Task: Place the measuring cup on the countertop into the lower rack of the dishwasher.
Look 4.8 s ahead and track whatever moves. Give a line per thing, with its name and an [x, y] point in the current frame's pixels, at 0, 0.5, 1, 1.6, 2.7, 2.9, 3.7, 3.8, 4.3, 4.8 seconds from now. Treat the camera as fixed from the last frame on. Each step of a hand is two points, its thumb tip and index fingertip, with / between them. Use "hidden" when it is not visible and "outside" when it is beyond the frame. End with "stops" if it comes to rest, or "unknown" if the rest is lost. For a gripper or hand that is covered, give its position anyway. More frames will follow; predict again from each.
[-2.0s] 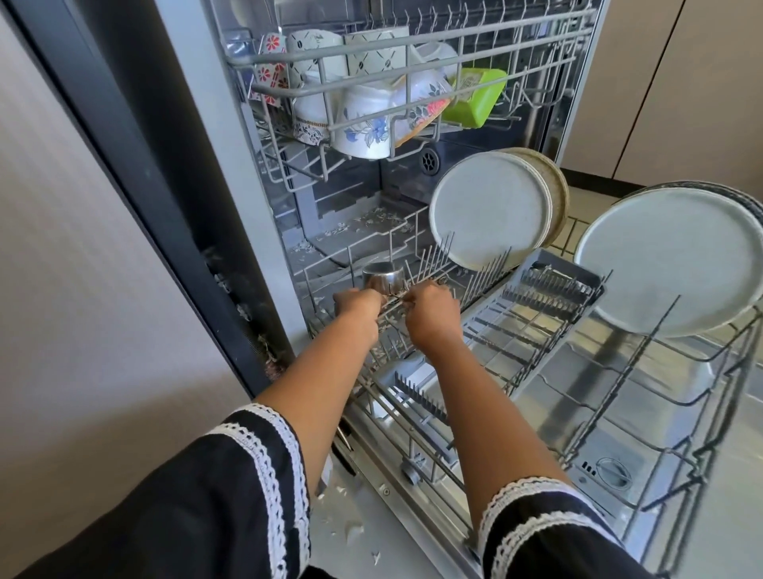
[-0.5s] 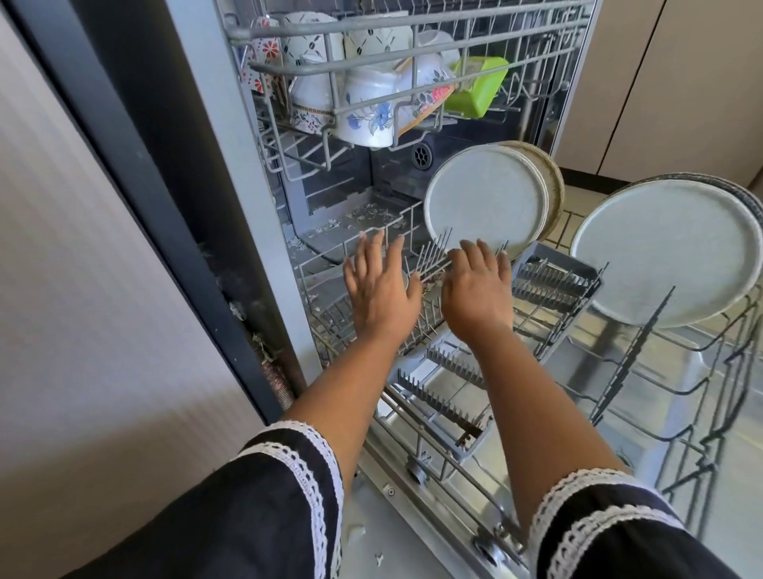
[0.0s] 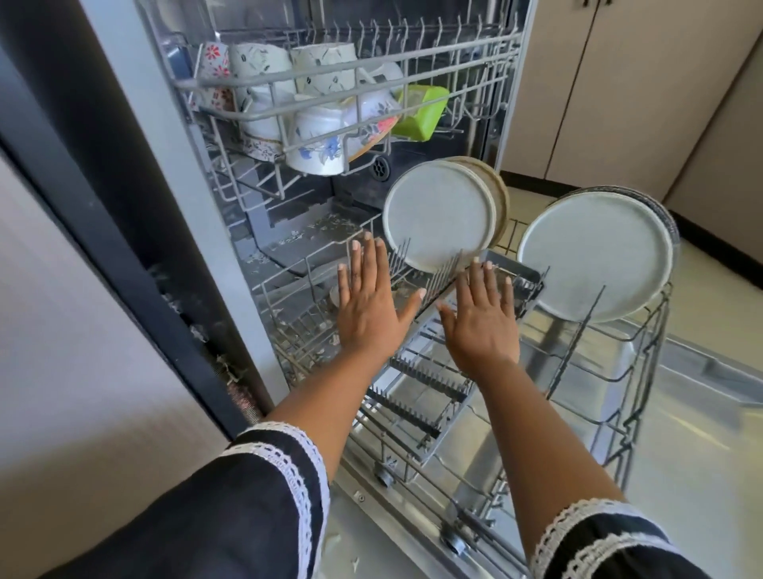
left hand: [420, 288]/[376, 241] [455, 277]/[428, 232] [499, 157]/[461, 107] unknown
right hand: [442, 296]/[467, 263] [485, 300]/[523, 268] [508, 127]/[543, 82] unknown

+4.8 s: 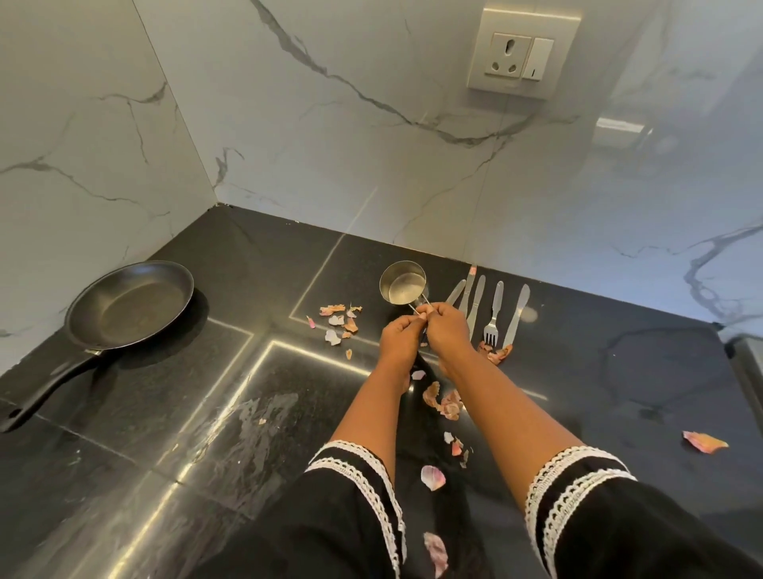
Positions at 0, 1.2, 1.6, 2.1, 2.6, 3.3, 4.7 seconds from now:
larger steel measuring cup with wire handle: [403, 283] outside outside outside outside outside outside
left hand: [422, 323]/[434, 325] outside/[745, 576] outside outside outside outside outside
right hand: [431, 312]/[417, 308] outside/[738, 569] outside outside outside outside outside

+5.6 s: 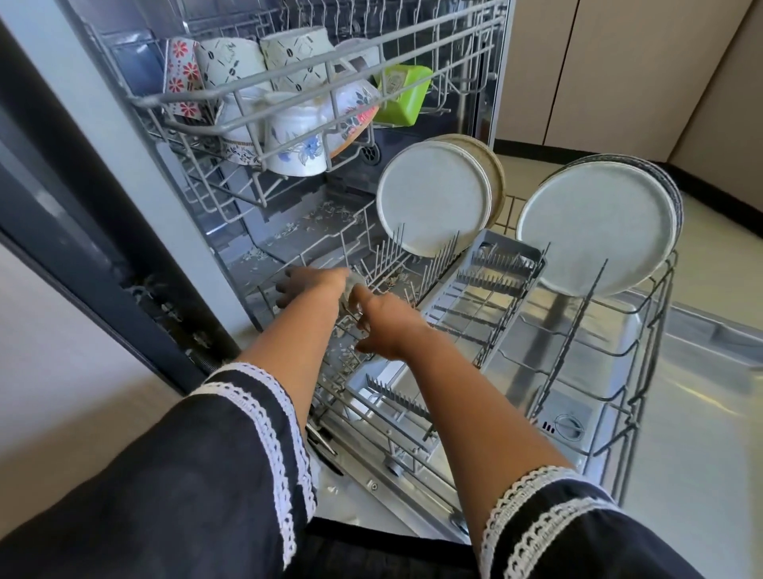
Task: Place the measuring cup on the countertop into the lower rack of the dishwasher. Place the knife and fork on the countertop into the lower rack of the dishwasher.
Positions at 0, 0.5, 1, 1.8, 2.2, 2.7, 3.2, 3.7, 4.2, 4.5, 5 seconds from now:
larger steel measuring cup with wire handle: [323, 302] [325, 315] [326, 311] hidden hidden [310, 319] [310, 319] [310, 319] [310, 319] hidden hidden
left hand: [352, 275]/[309, 288] [348, 295]/[314, 285] [349, 302]/[310, 294] [341, 327]/[298, 296] [331, 322]/[302, 312] [402, 292]/[371, 246] [460, 290]/[411, 239] [469, 226]/[435, 184] unknown
right hand: [360, 347]/[354, 298] [353, 352]/[348, 315] [347, 352]/[345, 321] [356, 361]/[344, 326] [361, 356]/[348, 324] [427, 298]/[442, 257] [469, 290]/[505, 261] [524, 239]/[565, 217] unknown

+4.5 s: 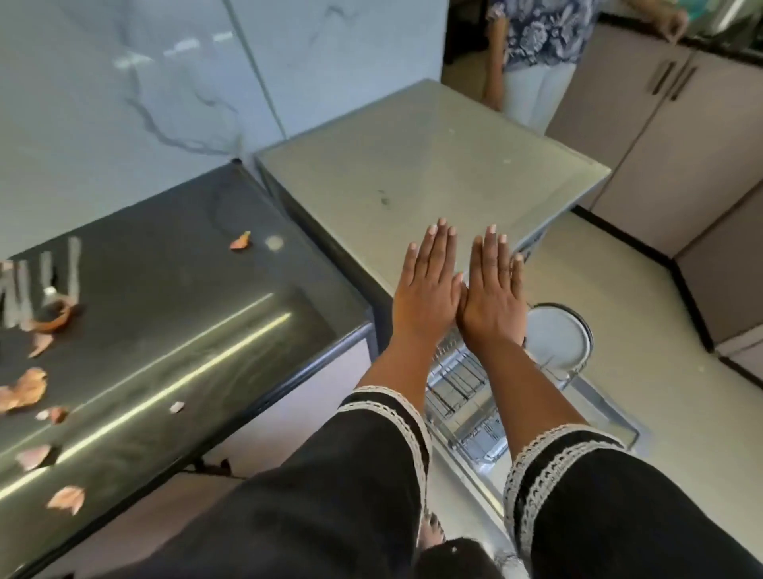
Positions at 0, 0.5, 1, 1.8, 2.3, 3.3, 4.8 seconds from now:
steel fork: hidden outside outside outside outside outside [270, 292]
steel table knife with pink-marked end: [10, 294] [10, 294] [10, 294] [10, 294] [5, 291] outside [305, 284]
left hand: [455, 270]/[438, 230] [180, 292]/[123, 257] [5, 346]/outside outside outside outside [278, 290]/[260, 300]
right hand: [465, 274]/[488, 239] [192, 288]/[196, 237] [3, 348]/[19, 291] [4, 299]/[7, 289] outside/[3, 296] outside [297, 290]/[312, 291]

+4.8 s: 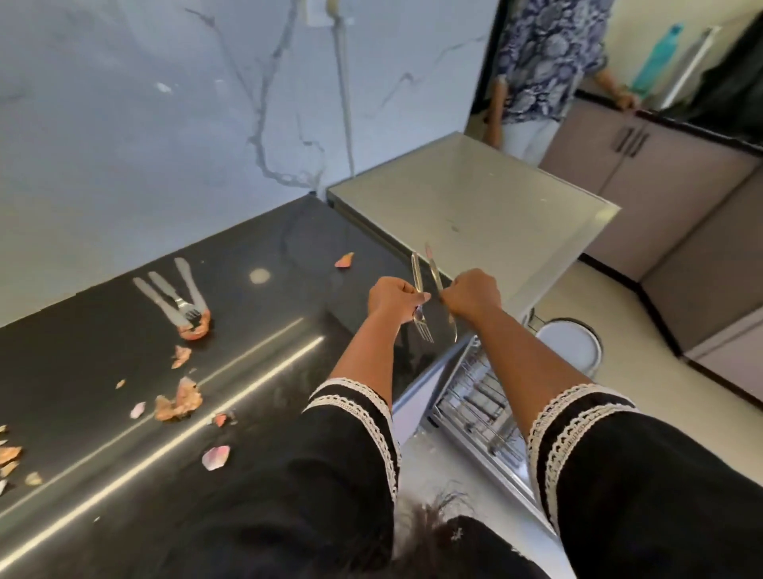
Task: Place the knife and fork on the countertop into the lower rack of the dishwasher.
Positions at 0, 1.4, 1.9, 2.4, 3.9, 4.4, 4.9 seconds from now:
steel fork: [420, 298] [542, 347] [503, 366] [492, 370] [501, 363] [503, 343] [502, 345]
steel table knife with pink-marked end: [441, 293] [585, 361] [534, 371] [512, 371] [514, 374] [522, 361] [522, 357]
left hand: [428, 296]/[419, 304] [541, 359]/[537, 358] [500, 370]/[500, 369] [488, 374]/[489, 373] [497, 368]/[498, 365] [498, 349]/[500, 347] [496, 348]/[498, 346]
right hand: [445, 296]/[451, 297] [594, 363]/[596, 368] [542, 377]/[545, 375] [525, 378]/[520, 376] [523, 374]/[525, 366] [534, 365]/[533, 365] [537, 362]/[537, 356]

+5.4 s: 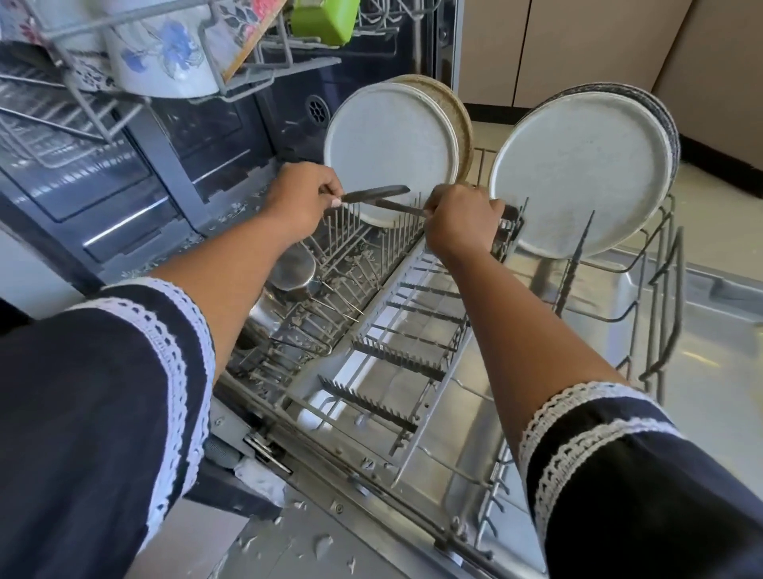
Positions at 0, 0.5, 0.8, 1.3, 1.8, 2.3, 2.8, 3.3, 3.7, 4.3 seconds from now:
steel fork: [355, 196] [344, 227] [358, 246] [368, 263] [360, 267] [358, 267] hidden hidden hidden hidden
steel table knife with pink-marked end: [415, 211] [395, 215] [396, 219] [402, 221] [407, 222] [397, 223] [403, 221] [371, 222] [367, 221] [374, 222]
left hand: [336, 198]/[341, 195] [317, 207]/[328, 215] [333, 226]/[338, 237] [341, 244]/[352, 251] [340, 249]/[349, 257] [335, 256]/[346, 261] [339, 258]/[345, 257] [334, 217]/[339, 198] [342, 219]/[352, 219] [342, 216]/[351, 217]
right hand: [441, 204]/[433, 198] [428, 212]/[426, 201] [425, 216]/[422, 205] [431, 215]/[426, 207] [439, 216]/[432, 210] [424, 214]/[421, 208] [439, 213]/[429, 206] [402, 219]/[393, 209] [395, 217]/[378, 206] [403, 219]/[386, 214]

